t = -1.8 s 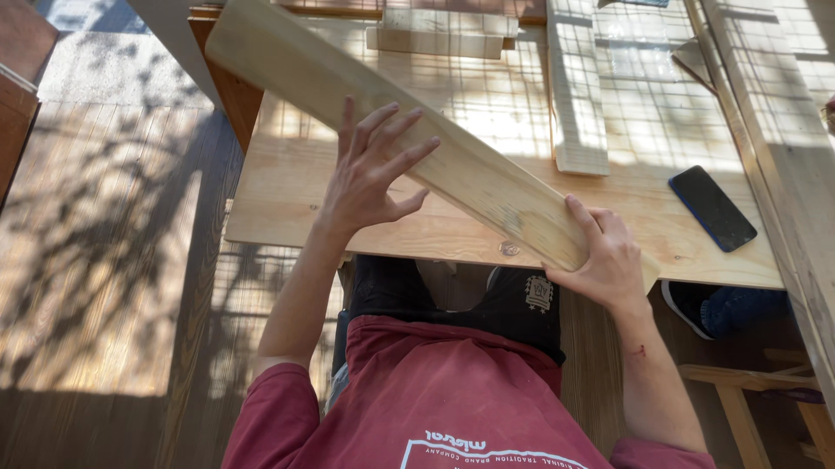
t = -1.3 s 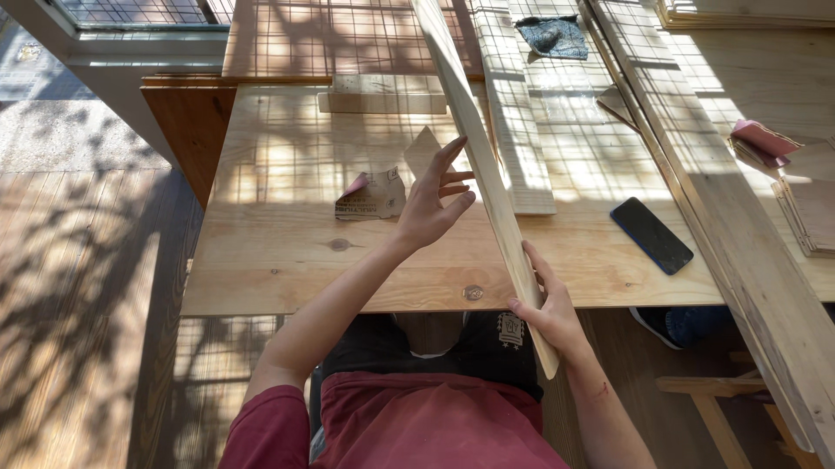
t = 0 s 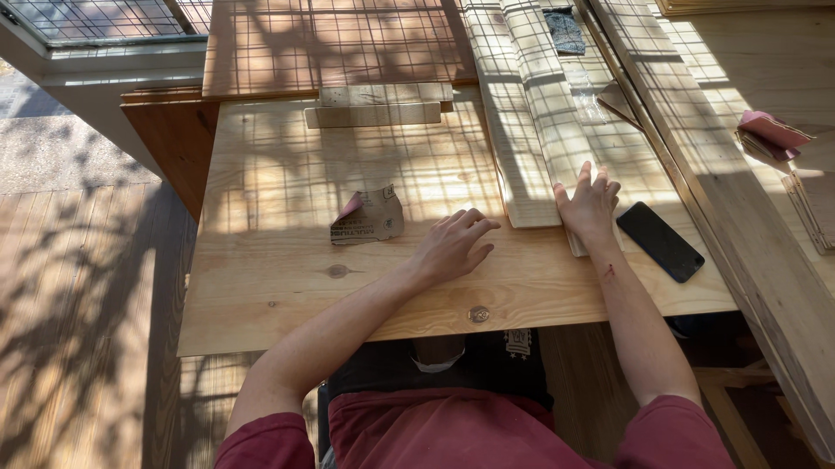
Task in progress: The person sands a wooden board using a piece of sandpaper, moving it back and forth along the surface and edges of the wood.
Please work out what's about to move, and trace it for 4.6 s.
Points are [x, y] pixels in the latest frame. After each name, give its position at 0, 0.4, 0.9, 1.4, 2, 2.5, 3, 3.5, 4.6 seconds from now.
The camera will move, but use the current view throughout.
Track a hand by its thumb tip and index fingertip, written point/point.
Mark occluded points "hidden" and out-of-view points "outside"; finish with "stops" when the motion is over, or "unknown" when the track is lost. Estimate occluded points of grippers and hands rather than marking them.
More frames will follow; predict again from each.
plain pale wooden board: [548, 104] [557, 103] [550, 99] [562, 126] stops
wooden board with dark knot: [502, 94] [502, 94] [502, 94] [502, 94] [504, 96] [507, 99] [506, 94] [509, 81] [326, 304]
torn sandpaper with brown backing: [368, 216] [368, 216] [368, 216] [368, 216] [368, 216] [368, 216] [371, 199] [372, 198] [355, 213]
left hand: [489, 247]/[496, 228] [488, 246]/[494, 228] [485, 245]/[490, 228] [485, 249]/[490, 232] [482, 241]/[489, 225] [460, 237]/[461, 223] [370, 223]/[371, 208] [374, 216]/[374, 197] [462, 338]/[461, 275]
right hand: [553, 187]/[583, 167] [499, 182]/[537, 154] [552, 173]/[585, 159] [498, 183]/[542, 163] [488, 194]/[535, 158] [500, 196]/[548, 156] [496, 192]/[544, 146] [503, 169]/[552, 128] [494, 340]/[470, 270]

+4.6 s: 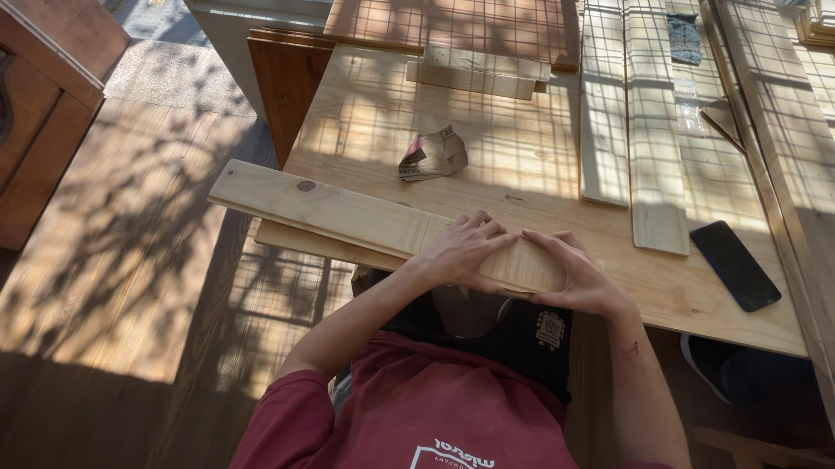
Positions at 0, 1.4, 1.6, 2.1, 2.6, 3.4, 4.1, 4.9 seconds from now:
torn sandpaper with brown backing: [434, 155] [575, 258] [581, 263] [553, 249] [518, 247] [538, 251] [561, 226] [567, 254]
left hand: [503, 295]/[517, 239] [498, 265]/[501, 226] [497, 269]/[494, 223] [509, 270]/[525, 233] [523, 283]/[523, 279] [527, 283]/[530, 286] [487, 262]/[483, 218] [479, 277]/[472, 216]
right hand: [533, 306]/[527, 235] [540, 279]/[542, 251] [530, 279]/[549, 254] [532, 278]/[532, 257] [527, 279]/[530, 268] [523, 283]/[516, 249] [530, 247]/[540, 219] [544, 275]/[554, 247]

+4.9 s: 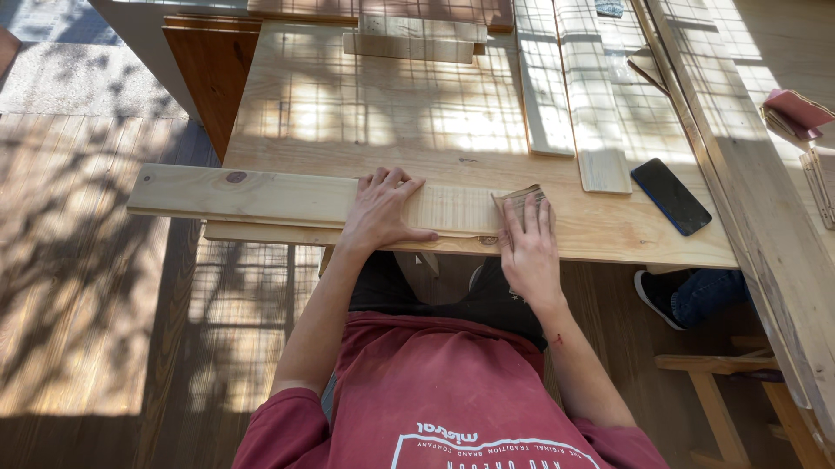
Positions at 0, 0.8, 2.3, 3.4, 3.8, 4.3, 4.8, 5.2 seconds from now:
torn sandpaper with brown backing: [521, 206] [489, 208] [505, 202] [502, 195] [483, 207] [523, 203] [530, 201] [550, 205]
left hand: [439, 238]/[425, 180] [444, 239]/[432, 184] [443, 239]/[430, 183] [444, 241]/[431, 184] [446, 238]/[432, 181] [444, 243]/[430, 186] [446, 240]/[431, 181] [509, 247]/[503, 188]
right hand: [501, 228]/[507, 200] [472, 234]/[477, 203] [483, 225]/[489, 197] [479, 217]/[490, 190] [473, 229]/[481, 199] [492, 228]/[503, 201] [508, 216]/[519, 193] [543, 221]/[540, 208]

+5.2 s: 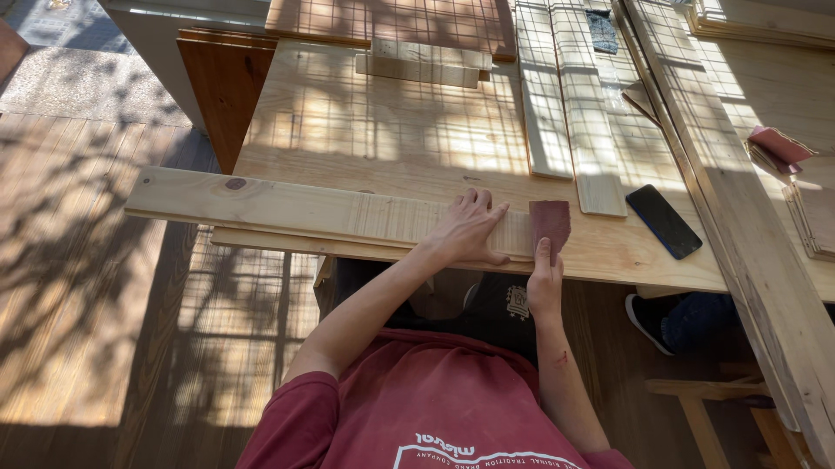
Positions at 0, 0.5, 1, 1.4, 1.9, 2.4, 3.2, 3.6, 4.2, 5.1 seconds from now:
wooden board with dark knot: [334, 215] [311, 212] [309, 218] [310, 216] [305, 217] [302, 214] [305, 211] [303, 211] [317, 207] [374, 223]
torn sandpaper with brown backing: [549, 225] [533, 234] [520, 224] [513, 222] [508, 229] [501, 244] [503, 246] [506, 246] [551, 238] [502, 214]
left hand: [510, 264]/[504, 208] [487, 262]/[489, 191] [482, 271]/[496, 201] [477, 277]/[495, 203] [474, 280]/[491, 209] [473, 274]/[490, 206] [477, 268]/[491, 198] [478, 273]/[493, 203] [500, 251]/[499, 193] [464, 257]/[449, 206]
right hand: [542, 241]/[539, 229] [523, 251]/[519, 226] [503, 249]/[502, 227] [498, 250]/[496, 227] [497, 260]/[498, 241] [493, 267]/[492, 245] [494, 278]/[493, 254] [497, 268]/[486, 250] [535, 249]/[541, 225] [486, 233]/[482, 203]

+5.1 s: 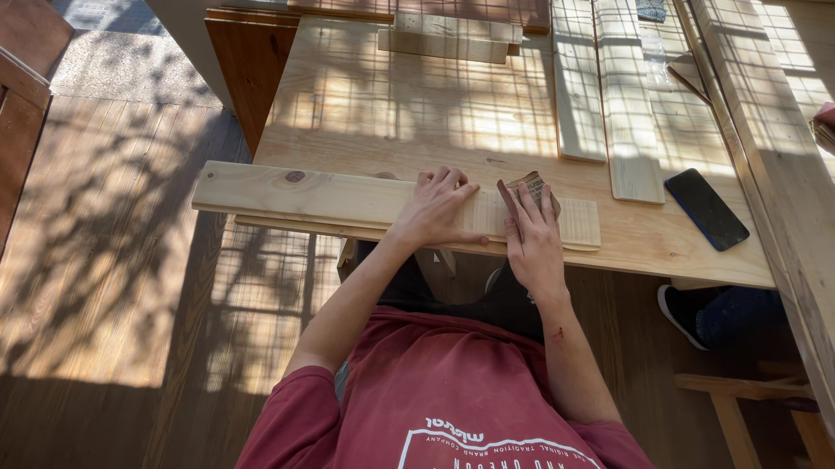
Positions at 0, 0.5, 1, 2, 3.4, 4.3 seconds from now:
torn sandpaper with brown backing: [528, 198] [497, 211] [525, 201] [491, 208] [462, 185] [447, 193]
left hand: [487, 243]/[473, 189] [460, 235]/[446, 181] [417, 187]/[417, 175] [428, 186]/[425, 177] [408, 179]/[420, 180] [407, 179]/[417, 178]
right hand: [510, 219]/[507, 186] [480, 231]/[484, 201] [495, 218]/[503, 189] [471, 233]/[477, 201] [450, 210]/[449, 180] [437, 222]/[437, 190]

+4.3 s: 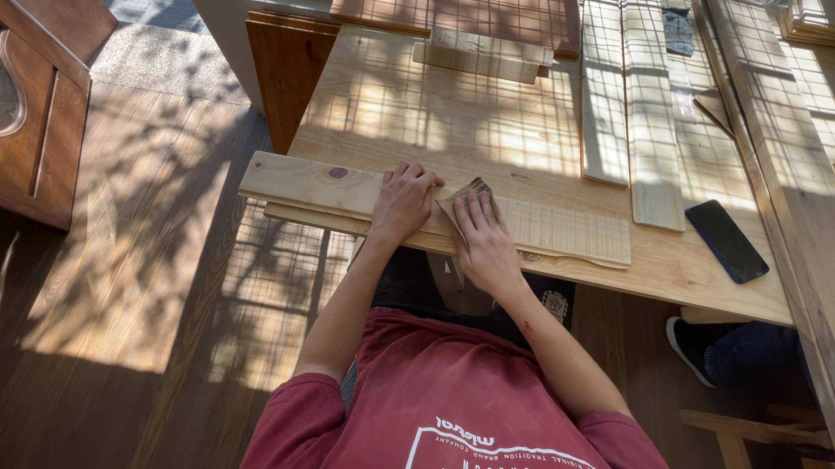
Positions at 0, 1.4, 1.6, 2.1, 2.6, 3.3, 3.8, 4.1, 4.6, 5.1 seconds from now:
wooden board with dark knot: [431, 210] [456, 217] stops
torn sandpaper with brown backing: [470, 205] [490, 204] [473, 212] [517, 204] [478, 213] [486, 218] [508, 211] [506, 211] [512, 209] [520, 210]
left hand: [431, 188]/[441, 188] [442, 198]/[449, 193] [442, 199]/[450, 192] [441, 201]/[447, 193] [441, 200]/[449, 192] [439, 200]/[447, 191] [439, 200]/[445, 191] [438, 201]/[445, 191] [439, 201]/[447, 190] [449, 208]/[450, 188]
right hand: [458, 231]/[460, 200] [468, 227]/[473, 198] [459, 237]/[464, 206] [489, 229]/[500, 200] [469, 240]/[474, 208] [473, 240]/[478, 211] [485, 234]/[494, 205] [484, 236]/[496, 207] [492, 232]/[495, 205] [494, 230]/[498, 203]

